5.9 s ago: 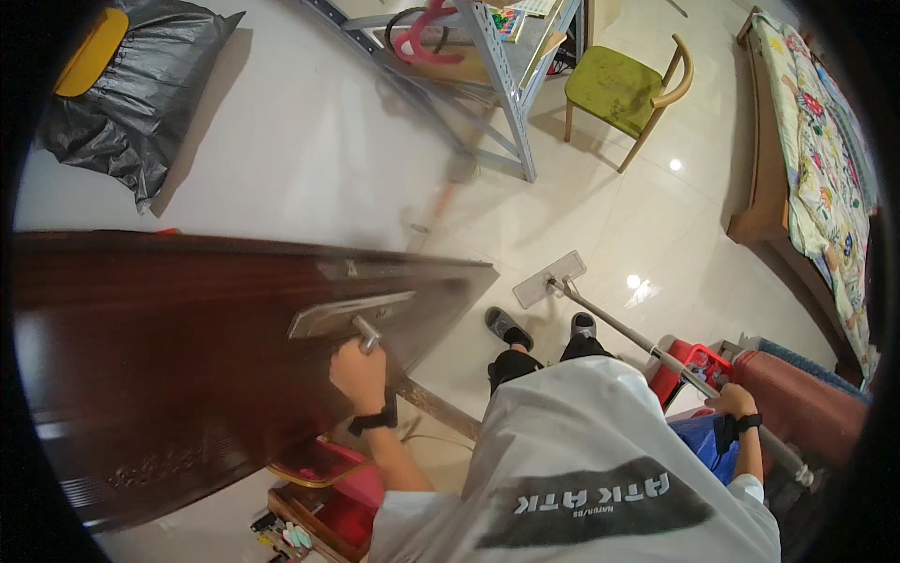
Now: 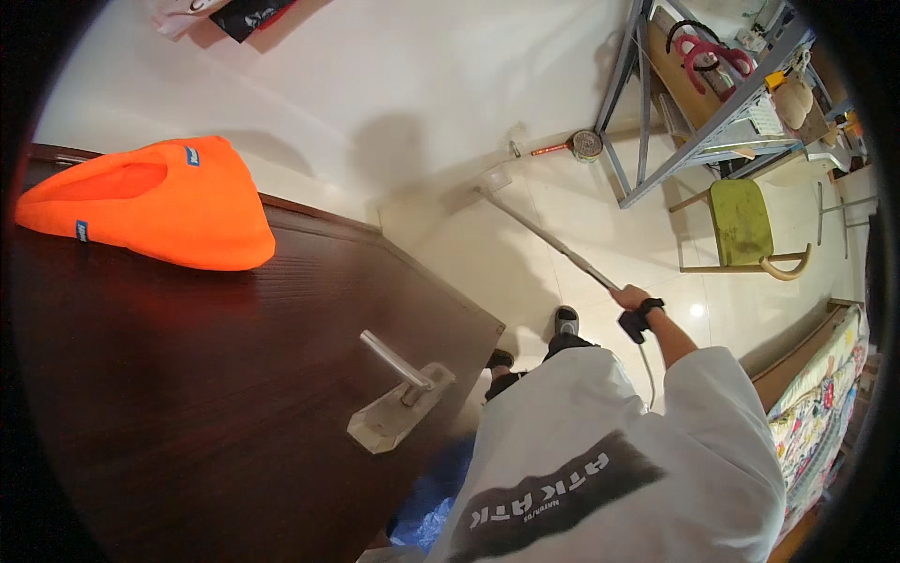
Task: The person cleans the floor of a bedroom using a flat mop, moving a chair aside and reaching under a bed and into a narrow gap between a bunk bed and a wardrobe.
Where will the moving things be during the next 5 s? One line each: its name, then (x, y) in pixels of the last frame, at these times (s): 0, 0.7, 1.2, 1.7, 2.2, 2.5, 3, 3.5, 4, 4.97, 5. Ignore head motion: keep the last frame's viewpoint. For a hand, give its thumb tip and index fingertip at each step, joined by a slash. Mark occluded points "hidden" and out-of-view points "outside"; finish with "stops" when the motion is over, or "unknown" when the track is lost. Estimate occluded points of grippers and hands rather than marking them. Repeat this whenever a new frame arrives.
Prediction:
flat mop with metal pole: (562, 251) (599, 290) (599, 292) (610, 280) (524, 216) (501, 208) (444, 175) (466, 179) (606, 216) (502, 200) (506, 199)
right hand: (607, 287)/(624, 302) (660, 367)/(670, 385) (673, 430)/(673, 424) (717, 376)/(721, 375) (600, 226)/(604, 205) (565, 109)/(570, 62) (459, 67)/(487, 78) (514, 109)/(540, 134) (770, 249)/(763, 278) (606, 157)/(621, 187) (617, 157)/(631, 188)

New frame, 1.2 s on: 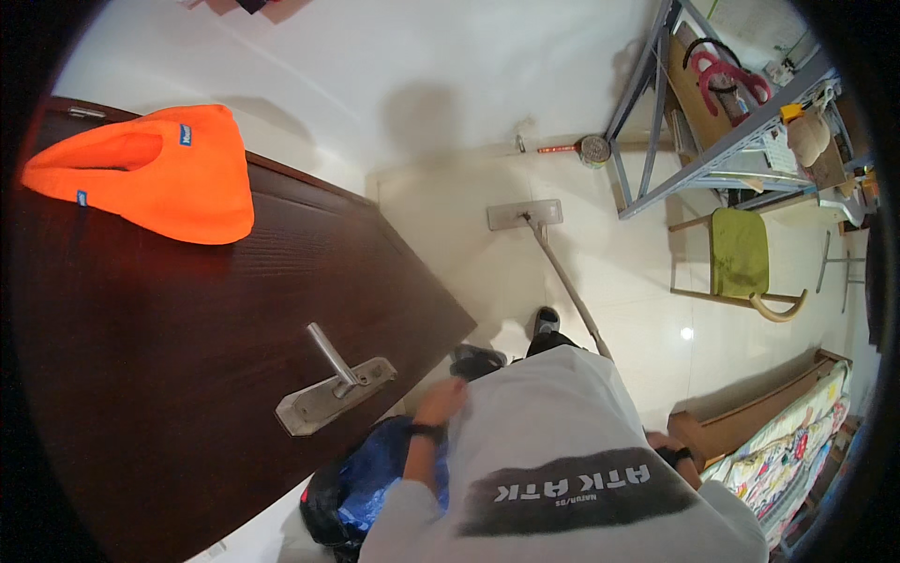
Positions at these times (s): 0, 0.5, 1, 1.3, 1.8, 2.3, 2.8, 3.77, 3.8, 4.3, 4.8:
flat mop with metal pole: (577, 300) (583, 290) (498, 217) (482, 206) (420, 169) (443, 174) (581, 226) (476, 198) (481, 199) (581, 229) (578, 220)
left hand: (465, 390)/(464, 387) (575, 310)/(602, 287) (491, 224)/(486, 223) (453, 206)/(448, 208) (434, 203)/(433, 204) (446, 194)/(443, 194) (570, 236)/(575, 235) (474, 215)/(472, 214) (478, 215)/(475, 214) (564, 228)/(567, 229) (558, 215)/(560, 218)
right hand: (632, 449)/(634, 442) (679, 406)/(683, 405) (562, 238)/(568, 217) (514, 118)/(529, 68) (408, 73)/(441, 82) (478, 113)/(500, 140) (740, 289)/(727, 319) (563, 170)/(577, 202) (576, 170)/(589, 204) (723, 305)/(713, 334) (719, 312)/(703, 338)

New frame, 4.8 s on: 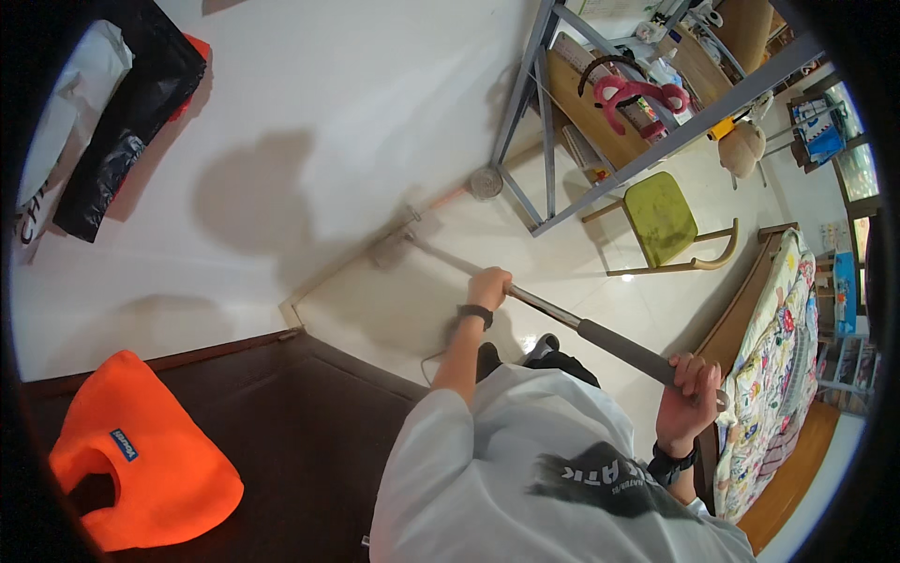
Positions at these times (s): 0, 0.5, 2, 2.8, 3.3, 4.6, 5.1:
flat mop with metal pole: (537, 303) (511, 310) (521, 349) (550, 364) (562, 293) (505, 316) (397, 358)
right hand: (709, 366)/(700, 387) (653, 399)/(646, 415) (730, 415)/(721, 419) (679, 475)/(681, 467) (681, 363)/(680, 376) (624, 362)/(632, 366) (487, 419)/(494, 410)

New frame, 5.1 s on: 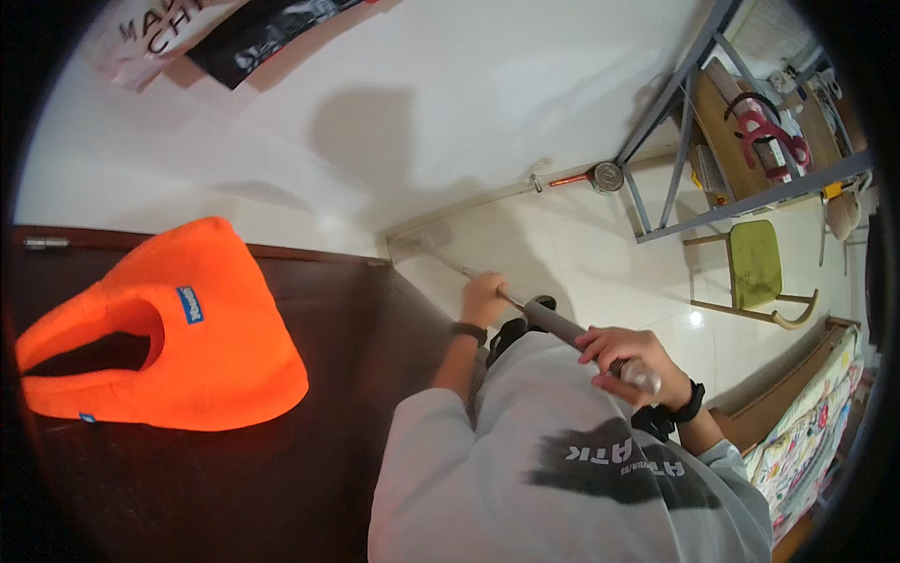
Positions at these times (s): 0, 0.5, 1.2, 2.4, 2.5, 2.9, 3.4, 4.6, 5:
flat mop with metal pole: (515, 301) (439, 322) (419, 328) (478, 314) (454, 315) (408, 328) (447, 332) (355, 316) (350, 314)
left hand: (505, 288)/(498, 287) (444, 294)/(448, 296) (427, 291)/(432, 289) (481, 279)/(485, 286) (457, 281)/(460, 285) (417, 289)/(417, 293) (460, 311)/(451, 309) (389, 281)/(386, 279) (386, 287)/(384, 282)
right hand: (598, 378)/(610, 370) (478, 446)/(481, 430) (425, 464)/(425, 440) (485, 475)/(480, 454) (455, 461)/(453, 444) (394, 439)/(394, 427) (459, 476)/(452, 456) (302, 412)/(294, 398) (299, 421)/(292, 409)

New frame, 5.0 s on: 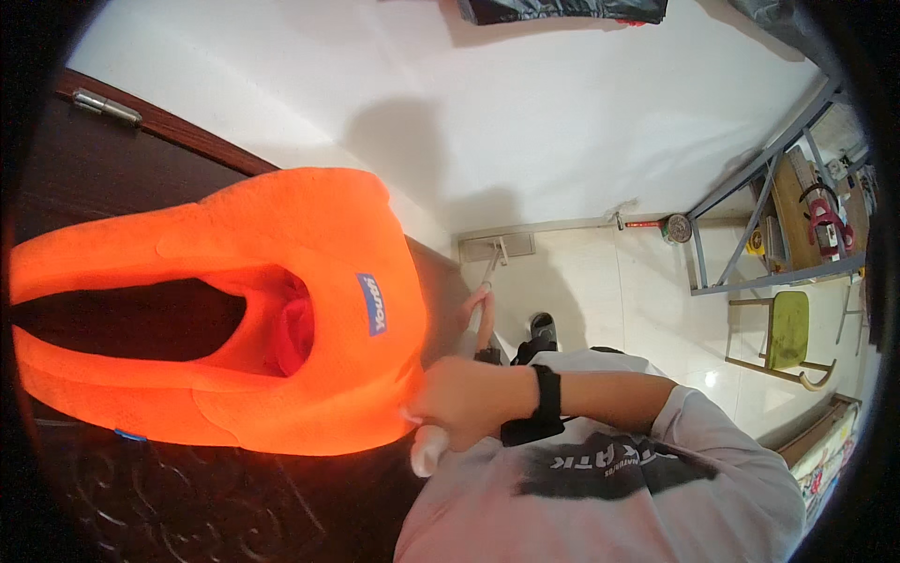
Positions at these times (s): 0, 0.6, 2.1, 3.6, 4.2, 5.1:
flat mop with metal pole: (472, 321) (527, 262) (520, 193) (511, 194) (503, 202) (496, 192)
left hand: (488, 298)/(484, 293) (526, 257)/(521, 255) (520, 211)/(516, 205) (521, 218)/(516, 220) (511, 220)/(508, 222) (511, 212)/(509, 215)
right hand: (440, 435)/(433, 421) (489, 306)/(510, 292) (531, 147)/(558, 141) (499, 149)/(522, 144) (472, 168)/(492, 162) (439, 146)/(466, 139)

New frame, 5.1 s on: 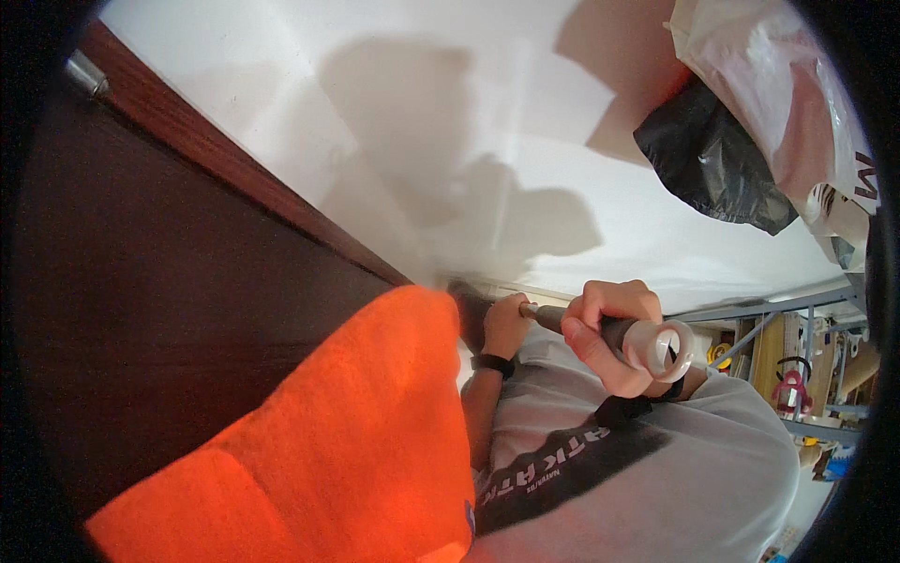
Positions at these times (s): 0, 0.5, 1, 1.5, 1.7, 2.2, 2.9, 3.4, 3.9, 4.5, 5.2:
flat mop with metal pole: (546, 315) (561, 320) (507, 261) (494, 231) (529, 293) (566, 328) (547, 275) (494, 281) (518, 309) (569, 338) (577, 332)
left hand: (529, 306)/(526, 307) (545, 314)/(539, 315) (497, 278)/(491, 278) (485, 277)/(480, 277) (510, 291)/(502, 293) (550, 312)/(544, 312) (531, 298)/(524, 297) (494, 310)/(487, 309) (512, 314)/(504, 309) (559, 327)/(554, 316) (557, 328)/(550, 324)
right hand: (565, 330)/(599, 340) (584, 335)/(614, 339) (466, 301)/(502, 303) (451, 247)/(487, 255) (550, 286)/(582, 296) (592, 366)/(625, 373) (508, 326)/(542, 330) (441, 311)/(473, 308) (529, 306)/(562, 308) (583, 389)/(611, 389) (544, 387)/(578, 379)

